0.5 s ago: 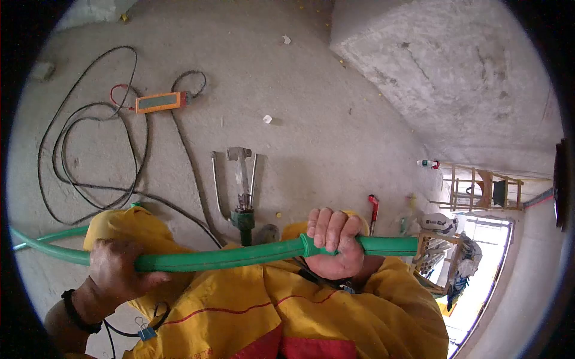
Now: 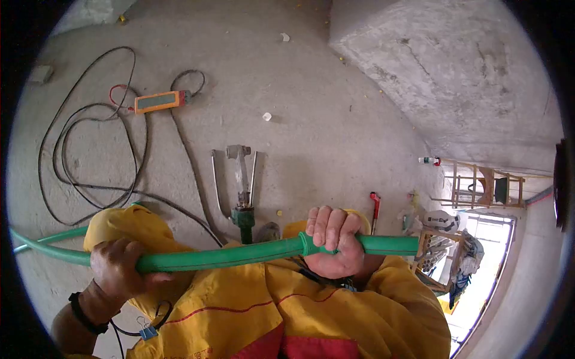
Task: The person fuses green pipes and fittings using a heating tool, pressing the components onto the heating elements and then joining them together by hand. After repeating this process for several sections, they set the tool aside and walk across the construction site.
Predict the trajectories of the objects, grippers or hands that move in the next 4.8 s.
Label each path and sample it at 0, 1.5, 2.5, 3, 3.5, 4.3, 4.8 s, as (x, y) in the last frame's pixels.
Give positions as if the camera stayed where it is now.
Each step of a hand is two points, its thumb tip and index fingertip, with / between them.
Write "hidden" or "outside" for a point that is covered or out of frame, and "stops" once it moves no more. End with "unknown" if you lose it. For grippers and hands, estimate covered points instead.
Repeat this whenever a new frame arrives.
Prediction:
long green pipe with angled elbow and short end section: (184, 262) (192, 275) (194, 275) (193, 272) (191, 269) (127, 261) (131, 132)
left hand: (172, 280)/(136, 258) (170, 279)/(139, 259) (171, 278)/(141, 256) (176, 277)/(143, 259) (170, 287)/(136, 268) (140, 279)/(105, 247) (131, 136)/(120, 138)
right hand: (350, 239)/(344, 243) (321, 244)/(294, 259) (327, 234)/(306, 265) (320, 242)/(302, 261) (317, 281)/(300, 257) (387, 283)/(333, 272) (351, 219)/(341, 220)

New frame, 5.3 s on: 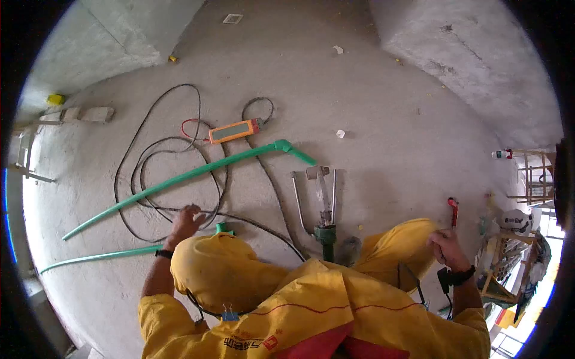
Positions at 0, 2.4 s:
left hand: (203, 215)/(198, 209) outside
right hand: (433, 234)/(431, 246) outside

